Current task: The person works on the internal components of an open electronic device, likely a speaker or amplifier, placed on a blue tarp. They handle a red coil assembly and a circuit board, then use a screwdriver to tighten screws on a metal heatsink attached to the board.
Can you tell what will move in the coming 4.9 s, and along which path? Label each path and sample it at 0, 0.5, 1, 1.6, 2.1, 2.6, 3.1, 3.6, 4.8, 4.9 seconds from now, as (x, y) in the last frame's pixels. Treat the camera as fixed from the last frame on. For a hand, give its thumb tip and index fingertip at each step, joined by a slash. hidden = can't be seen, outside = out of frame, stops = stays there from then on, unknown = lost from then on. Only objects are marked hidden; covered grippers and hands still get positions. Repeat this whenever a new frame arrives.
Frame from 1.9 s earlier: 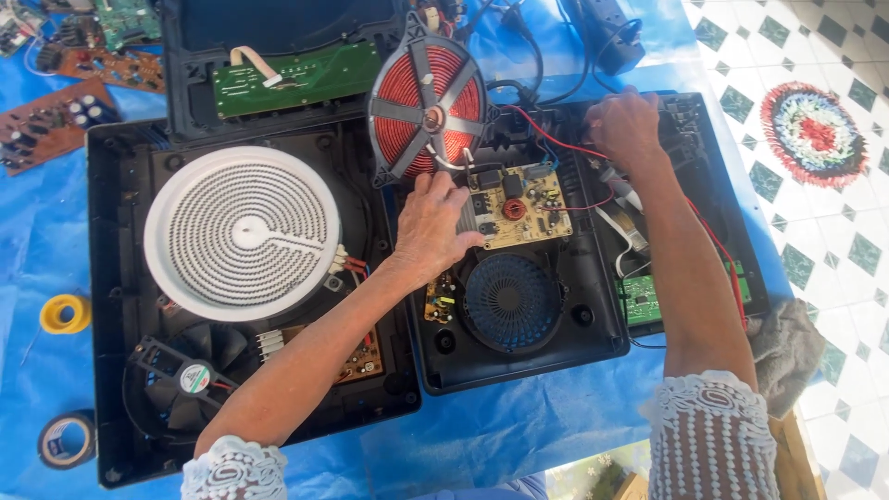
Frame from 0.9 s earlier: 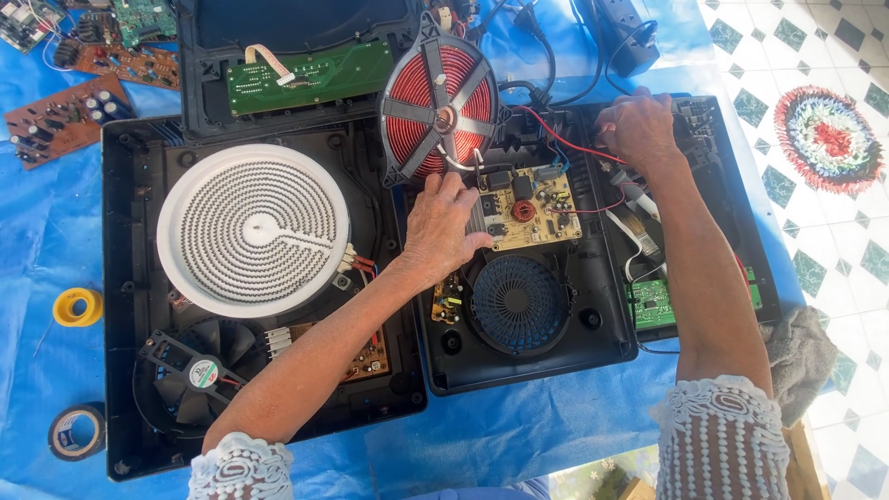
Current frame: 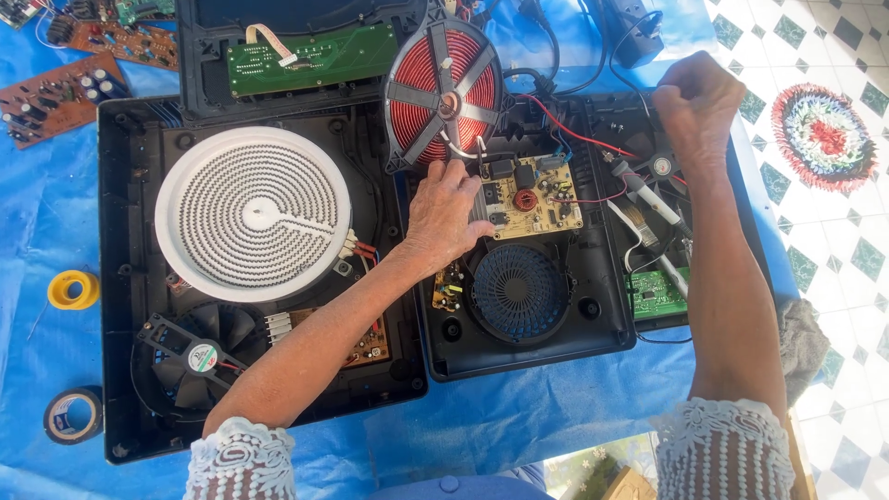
small metal screw: hidden hidden (488, 182) hidden hidden (486, 238) hidden hidden (443, 227) (444, 227)
left hand: (494, 234)/(474, 188) (493, 234)/(477, 185) (492, 234)/(476, 185) (492, 234)/(476, 185) (491, 234)/(475, 185) (491, 234)/(472, 190) (474, 195)/(475, 193) (430, 199)/(442, 207) (443, 219)/(445, 228) (443, 221)/(447, 232)
right hand: (667, 102)/(659, 94) (548, 186)/(538, 179) (497, 187)/(492, 182) (493, 190)/(491, 191) (499, 200)/(500, 197) (493, 241)/(497, 236) (476, 227)/(479, 224) (455, 223)/(458, 221) (445, 222)/(447, 221) (448, 220)/(446, 221)

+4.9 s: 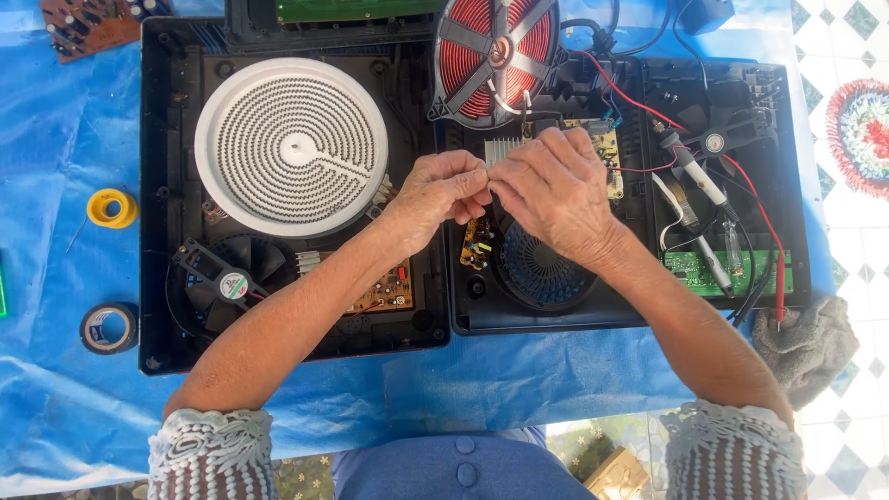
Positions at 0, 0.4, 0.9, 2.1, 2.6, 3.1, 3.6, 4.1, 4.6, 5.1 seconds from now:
left hand: (486, 171)/(489, 184) (478, 176)/(483, 174) (470, 175)/(477, 173) (455, 166)/(464, 166) (451, 160)/(461, 159) (450, 162)/(460, 159) (456, 165)/(464, 161) (459, 166)/(466, 164) (468, 175)/(474, 173) (471, 180)/(480, 178)
right hand: (494, 169)/(493, 169) (494, 176)/(506, 176) (498, 181)/(508, 178) (494, 178)/(500, 171) (487, 177)/(501, 170) (491, 184)/(497, 175) (491, 186)/(500, 176) (494, 178)/(502, 173) (534, 195)/(533, 188) (768, 219)/(756, 207)

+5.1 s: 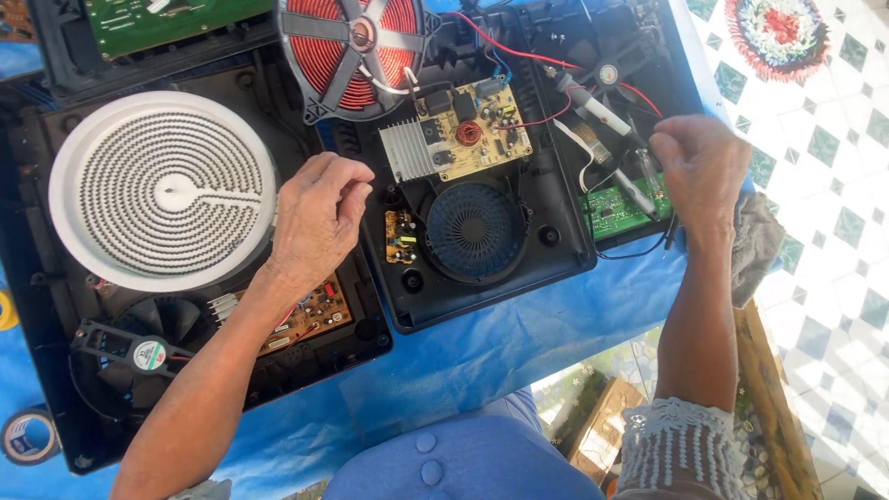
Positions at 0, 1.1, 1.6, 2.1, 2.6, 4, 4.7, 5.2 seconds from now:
clear-handled screwdriver: (646, 167) (646, 167) (664, 146) (687, 151) (693, 172) (420, 233) stops
left hand: (360, 183)/(366, 179) (359, 189)/(366, 192) (363, 196)/(370, 186) (375, 197)/(377, 184) (370, 187)/(378, 181) (394, 171)/(385, 180) (393, 180)/(390, 178) (399, 175)/(393, 171)
right hand: (666, 143)/(653, 133) (647, 161)/(665, 180) (677, 164)/(681, 179) (703, 170)/(705, 148) (736, 177)/(726, 174) (428, 237)/(427, 221) stops

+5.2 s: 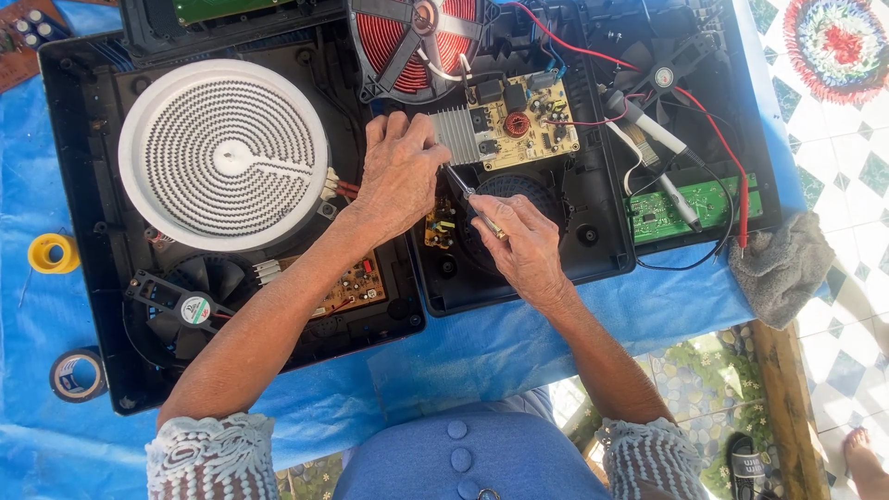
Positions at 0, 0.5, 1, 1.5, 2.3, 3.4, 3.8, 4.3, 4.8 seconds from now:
left hand: (447, 156)/(442, 152) (445, 153)/(441, 152) (448, 162)/(444, 157) (442, 171)/(436, 168) (434, 168)/(441, 167) (430, 171)/(439, 164) (434, 151)/(435, 155) (448, 154)/(439, 158) (448, 158)/(440, 160)

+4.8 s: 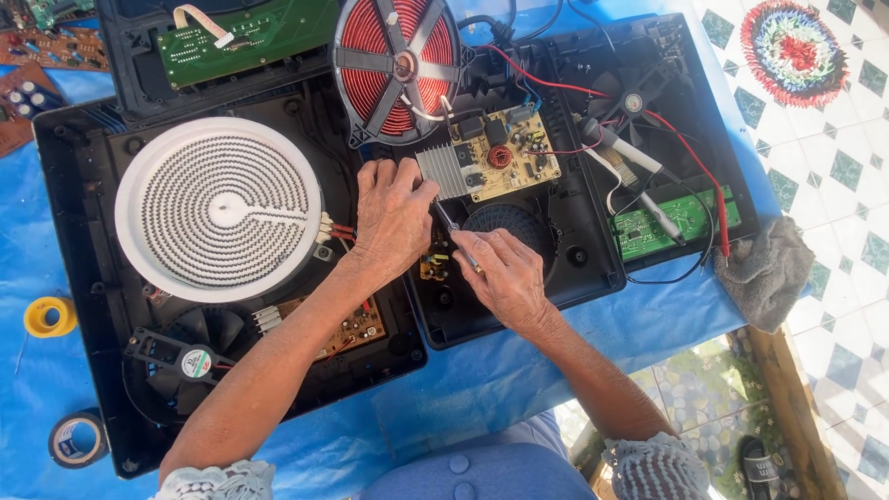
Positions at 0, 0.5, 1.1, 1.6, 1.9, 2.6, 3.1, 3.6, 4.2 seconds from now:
left hand: (437, 193)/(429, 196) (437, 189)/(432, 191) (435, 186)/(429, 193) (434, 194)/(424, 205) (437, 198)/(433, 199) (436, 190)/(444, 193) (440, 190)/(445, 193) (445, 187)/(445, 179) (427, 188)/(430, 188)

